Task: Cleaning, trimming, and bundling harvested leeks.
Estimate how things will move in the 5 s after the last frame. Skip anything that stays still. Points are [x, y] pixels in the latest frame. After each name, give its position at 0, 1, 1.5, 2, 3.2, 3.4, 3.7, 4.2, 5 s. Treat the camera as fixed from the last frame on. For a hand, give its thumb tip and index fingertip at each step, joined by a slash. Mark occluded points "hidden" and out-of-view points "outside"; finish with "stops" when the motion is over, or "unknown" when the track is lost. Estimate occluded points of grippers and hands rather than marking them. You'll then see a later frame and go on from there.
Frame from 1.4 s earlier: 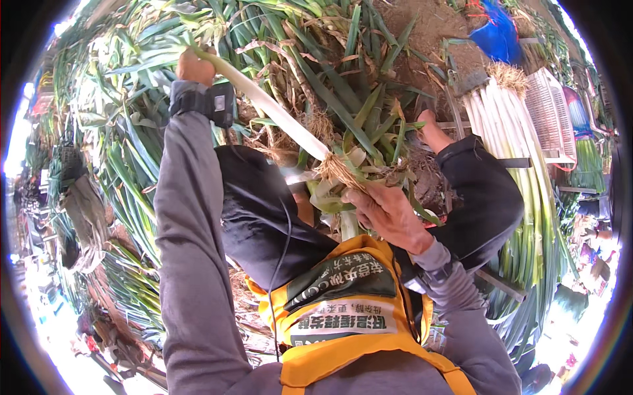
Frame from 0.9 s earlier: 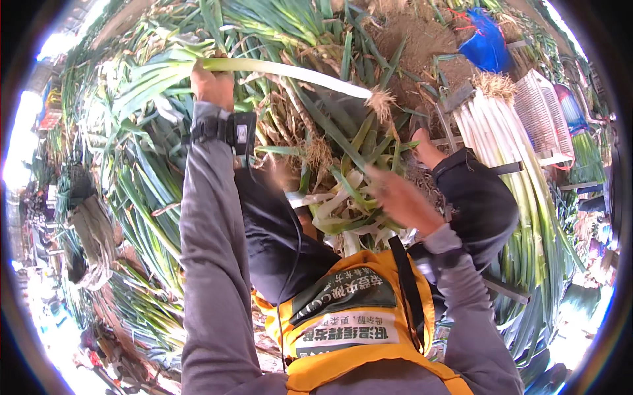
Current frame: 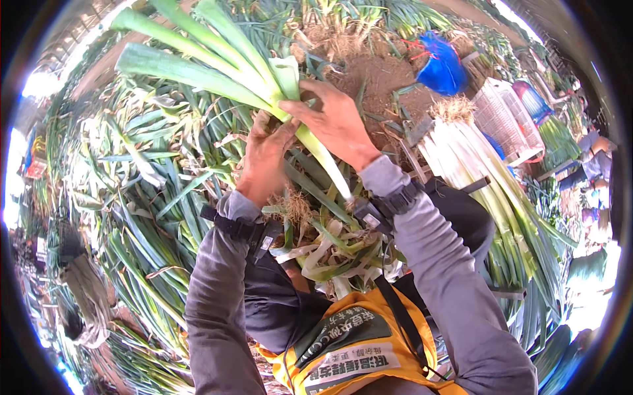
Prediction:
long leek with white stalk and green leaves: [285, 115] [293, 119] [406, 112] [521, 95] [495, 215] [493, 218] [489, 219] [489, 218] [498, 229]
left hand: [294, 119]/[290, 102] [266, 116]/[265, 109] [287, 99]/[299, 97] [376, 131]/[377, 138] [461, 135]/[455, 142] [461, 140]/[450, 147] [458, 142]/[447, 149] [455, 142]/[444, 151] [470, 139]/[466, 135]
right hand: [292, 104]/[305, 89] [333, 161]/[320, 162] [392, 106]/[380, 106] [589, 103]/[582, 110] [504, 231]/[513, 223] [503, 231]/[512, 224] [499, 231]/[507, 227] [499, 229]/[506, 227] [517, 211]/[518, 203]

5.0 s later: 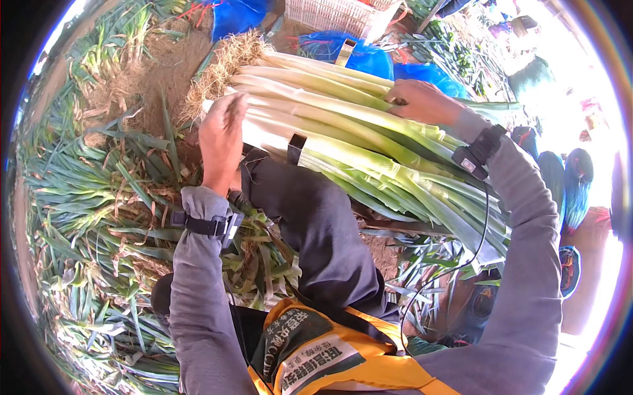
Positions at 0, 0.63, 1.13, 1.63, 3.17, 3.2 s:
long leek with white stalk and green leaves: [381, 91] [388, 57] [532, 45] [517, 53] [426, 48] [417, 55]
left hand: [247, 102]/[244, 96] [304, 105]/[301, 95] [307, 98]/[304, 93] [309, 87]/[302, 83] [317, 84]/[312, 65] [316, 85]/[311, 65]
right hand: [393, 114]/[392, 99] [408, 79]/[401, 52] unknown

